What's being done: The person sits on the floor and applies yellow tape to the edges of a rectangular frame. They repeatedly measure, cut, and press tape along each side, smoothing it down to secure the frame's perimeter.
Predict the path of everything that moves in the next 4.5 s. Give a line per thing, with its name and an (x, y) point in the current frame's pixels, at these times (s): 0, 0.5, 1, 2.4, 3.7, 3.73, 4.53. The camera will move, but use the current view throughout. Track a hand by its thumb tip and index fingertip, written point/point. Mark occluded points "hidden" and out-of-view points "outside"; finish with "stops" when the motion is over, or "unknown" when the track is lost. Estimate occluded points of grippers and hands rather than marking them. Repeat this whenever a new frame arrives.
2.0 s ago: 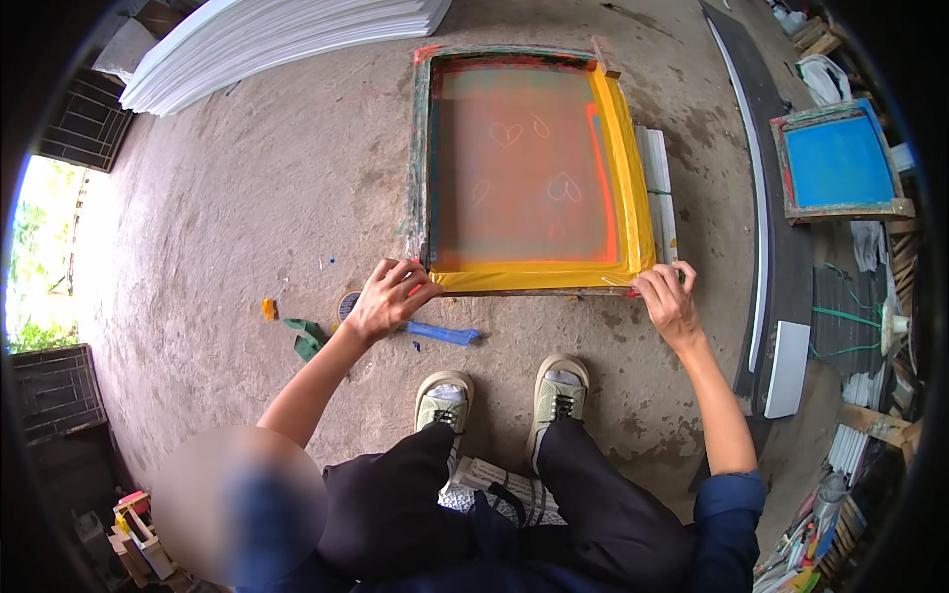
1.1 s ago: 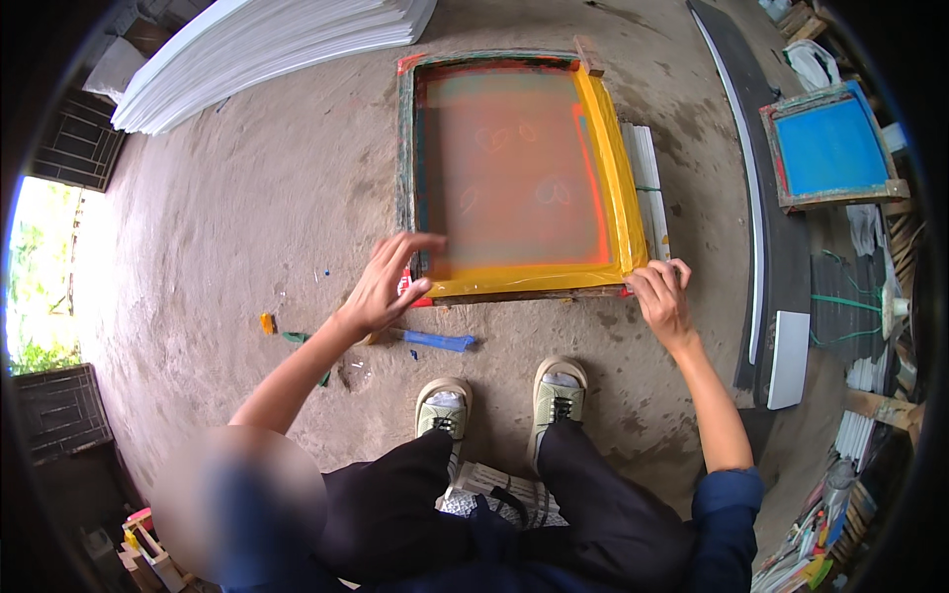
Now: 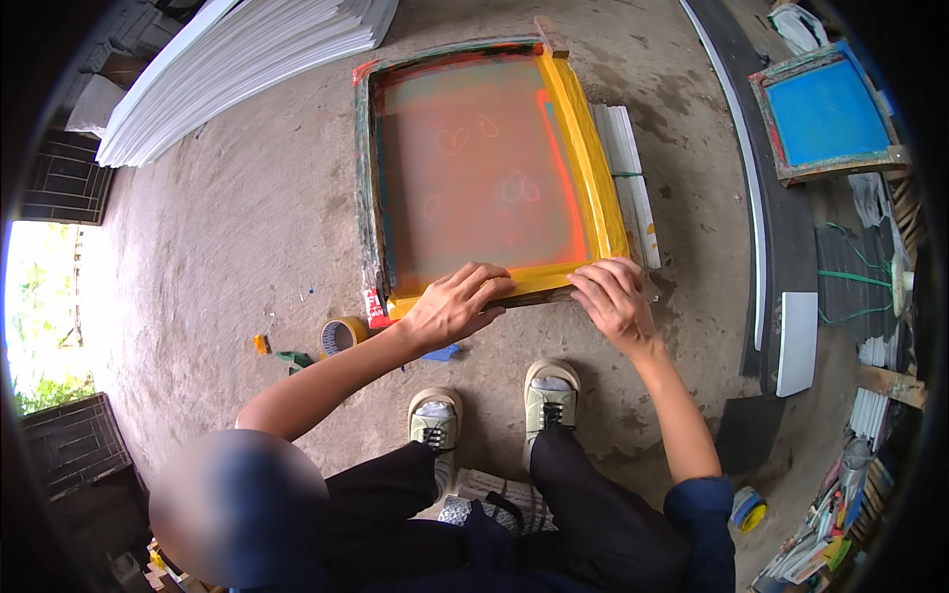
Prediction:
left hand: (503, 313)/(510, 288) (474, 308)/(485, 298) (463, 316)/(488, 297) (576, 361)/(566, 286) (416, 308)/(372, 303) (413, 309)/(374, 302) (408, 315)/(383, 301)
right hand: (580, 295)/(576, 279) (579, 295)/(567, 284) (579, 302)/(566, 288) (597, 302)/(599, 269) (529, 285)/(533, 278) (520, 287)/(524, 280) (410, 305)/(414, 301)

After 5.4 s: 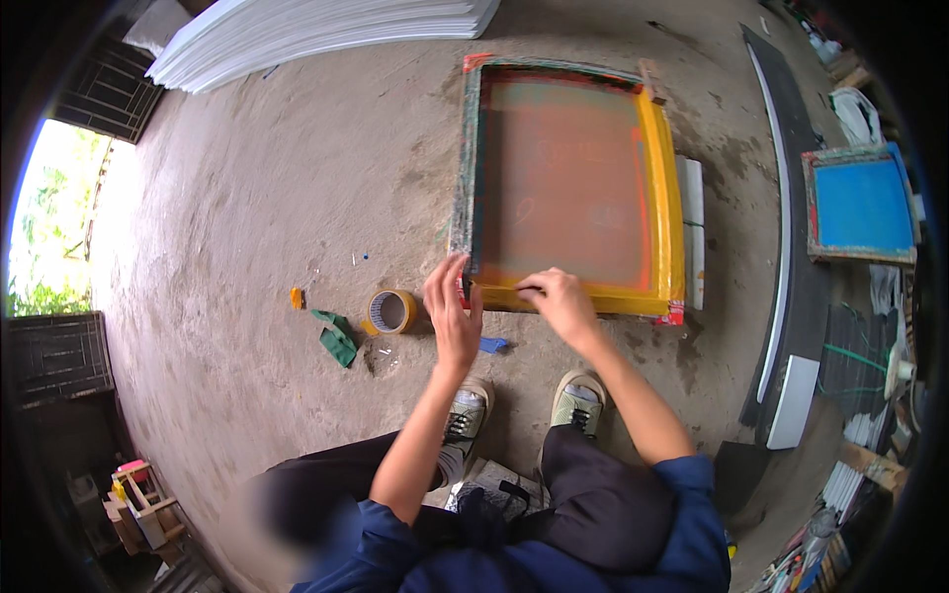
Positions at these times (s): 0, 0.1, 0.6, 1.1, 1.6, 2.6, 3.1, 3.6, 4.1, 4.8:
left hand: (479, 291)/(465, 264) (505, 292)/(510, 273) (601, 298)/(596, 294) (649, 305)/(641, 299) (625, 303)/(621, 294) (576, 327)/(548, 277) (500, 288)/(446, 269) (489, 291)/(450, 272) (485, 291)/(452, 271) (616, 306)/(616, 300)
right hand: (526, 290)/(527, 286) (575, 289)/(577, 286) (653, 301)/(672, 266) (659, 299)/(679, 267) (663, 299)/(684, 265) (604, 292)/(674, 269) (577, 303)/(619, 248) (577, 311)/(625, 244) (622, 305)/(678, 255) (673, 297)/(685, 268)

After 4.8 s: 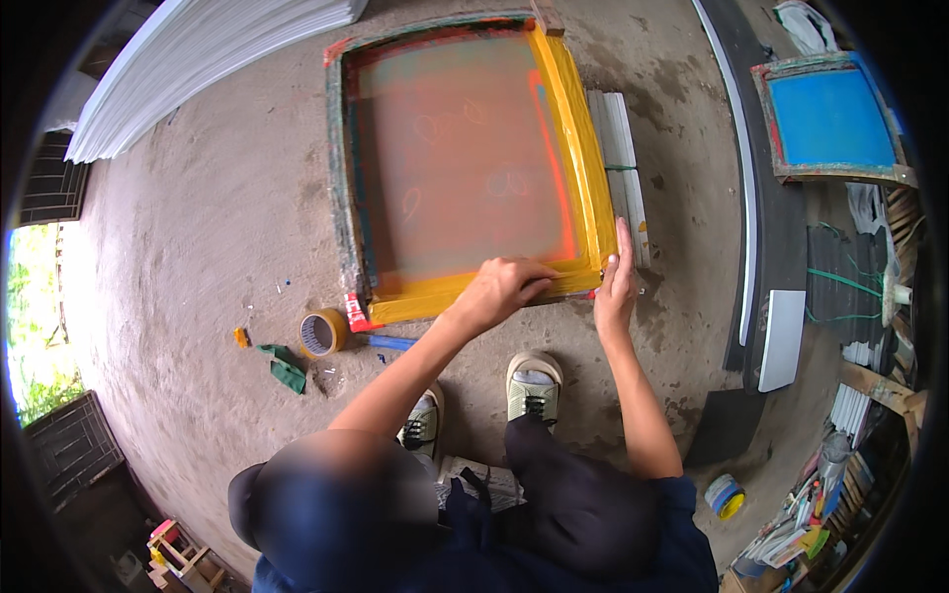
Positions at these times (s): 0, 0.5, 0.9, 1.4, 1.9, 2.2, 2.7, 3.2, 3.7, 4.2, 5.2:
wooden screen-printing frame with orange mesh: (460, 163) (460, 163) (460, 163) (460, 163) (460, 163) (460, 163) (460, 163) (460, 163) (477, 143) (449, 92) (503, 118)
left hand: (544, 283)/(545, 274) (519, 282)/(555, 273) (533, 282)/(574, 271) (547, 280)/(580, 263) (547, 228)/(568, 199) (391, 238)/(374, 191) (376, 260)/(355, 229) (368, 257)/(354, 229) (400, 230)/(388, 232) (407, 242)/(396, 237) (373, 335)/(378, 313)
right hand: (615, 257)/(624, 222) (612, 260)/(612, 224) (616, 262)/(616, 224) (614, 262)/(612, 224) (610, 254)/(611, 219) (549, 253)/(558, 231) (414, 273)/(408, 237) (413, 271)/(416, 253) (454, 288)/(418, 261) (471, 316)/(546, 269) (703, 331)/(711, 290)

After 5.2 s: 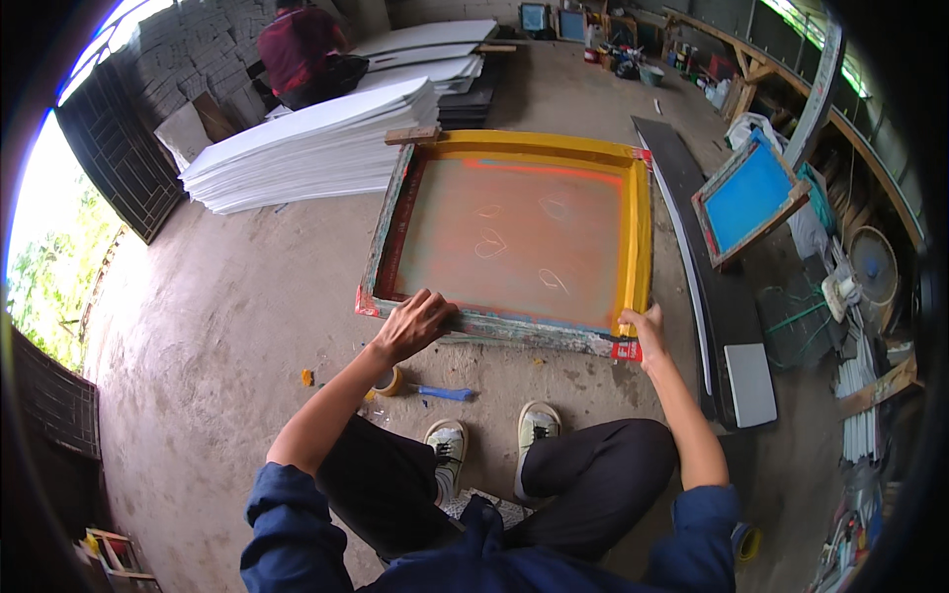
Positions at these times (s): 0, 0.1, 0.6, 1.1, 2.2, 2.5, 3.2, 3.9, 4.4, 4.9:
wooden screen-printing frame with orange mesh: (513, 237) (507, 245) (496, 283) (497, 287) (494, 274) stops
roll of yellow tape: (387, 381) (387, 381) (387, 381) (387, 381) (377, 371) (378, 316) (520, 308) (506, 337) (507, 333) (518, 342)
left hand: (442, 331)/(452, 307) (446, 333)/(457, 310) (459, 351)/(468, 327) (456, 346)/(462, 312) (385, 385)/(380, 379) (343, 323)/(355, 318) (481, 304)/(505, 278) (487, 334)/(491, 322) (504, 319)/(502, 308) (529, 343)/(518, 306)
right hand: (620, 316)/(623, 301) (611, 310)/(615, 297) (586, 309)/(596, 291) (590, 303)/(598, 267) (449, 361)/(434, 326) (428, 325)/(432, 285) (550, 329)/(540, 280) (535, 354)/(523, 308) (530, 338)/(527, 304) (532, 323)/(534, 315)

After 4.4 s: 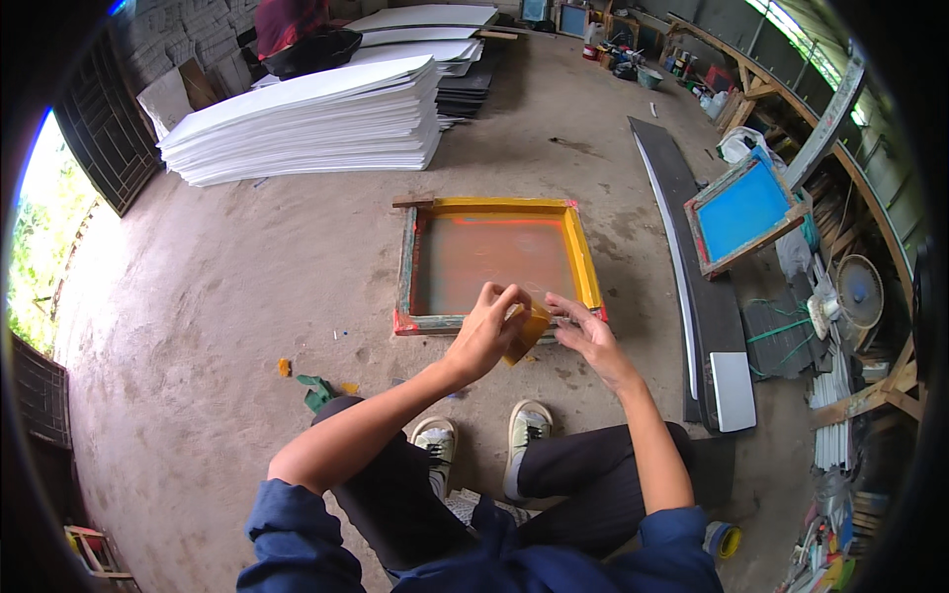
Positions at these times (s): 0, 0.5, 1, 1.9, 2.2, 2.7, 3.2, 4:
roll of yellow tape: (525, 331) (533, 341) (497, 317) (358, 327) (358, 323) (355, 306) (363, 327) (375, 324)
strip of yellow tape: hidden hidden (553, 311) (489, 326) (488, 324) (486, 317) (488, 328) (484, 321)
left hand: (525, 317)/(523, 305) (549, 343)/(538, 304) (509, 344)/(487, 307) (367, 319)/(341, 324) (366, 310)/(343, 319) (355, 285)/(343, 305) (378, 304)/(365, 317) (385, 309)/(374, 314)
right hand: (549, 338)/(546, 301) (549, 321)/(552, 314) (593, 299)/(593, 298) (594, 320)/(618, 309) (593, 320)/(615, 314) (593, 320)/(620, 311) (608, 321)/(629, 311) (439, 341)/(426, 323)

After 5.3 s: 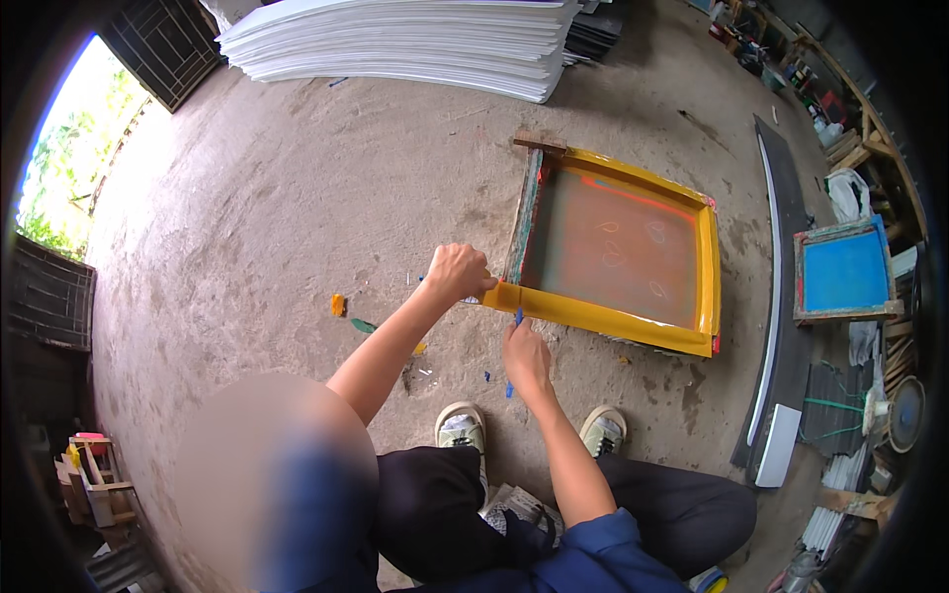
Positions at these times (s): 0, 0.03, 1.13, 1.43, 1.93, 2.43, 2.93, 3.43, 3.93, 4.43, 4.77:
roll of yellow tape: (474, 289) (474, 287) (464, 278) (471, 287) (400, 292) (436, 325) stops
blue utility knife: (515, 338) (514, 336) (513, 375) (543, 287) (481, 330) (478, 359) stops
strip of yellow tape: (611, 320) (611, 319) (605, 318) (615, 322) (609, 321) (609, 321) (617, 320) (612, 322) (614, 319) (626, 311) (637, 310)
left hand: (493, 283)/(472, 275) (493, 282)/(472, 274) (508, 291)/(484, 270) (503, 285)/(477, 272) (410, 297)/(399, 288) (448, 326)/(440, 311) (517, 282)/(520, 272) (507, 296)/(504, 286) (510, 285)/(499, 282) (547, 285)/(523, 267) (567, 264)/(544, 261)
right hand: (510, 325)/(522, 329) (509, 324)/(521, 328) (508, 351)/(517, 358) (529, 301)/(547, 289) (478, 341)/(494, 327) (516, 366)/(516, 345) (724, 337)/(723, 329) (697, 333)/(698, 325) (703, 338)/(707, 334) (703, 324)/(705, 320) (708, 332)/(718, 325)

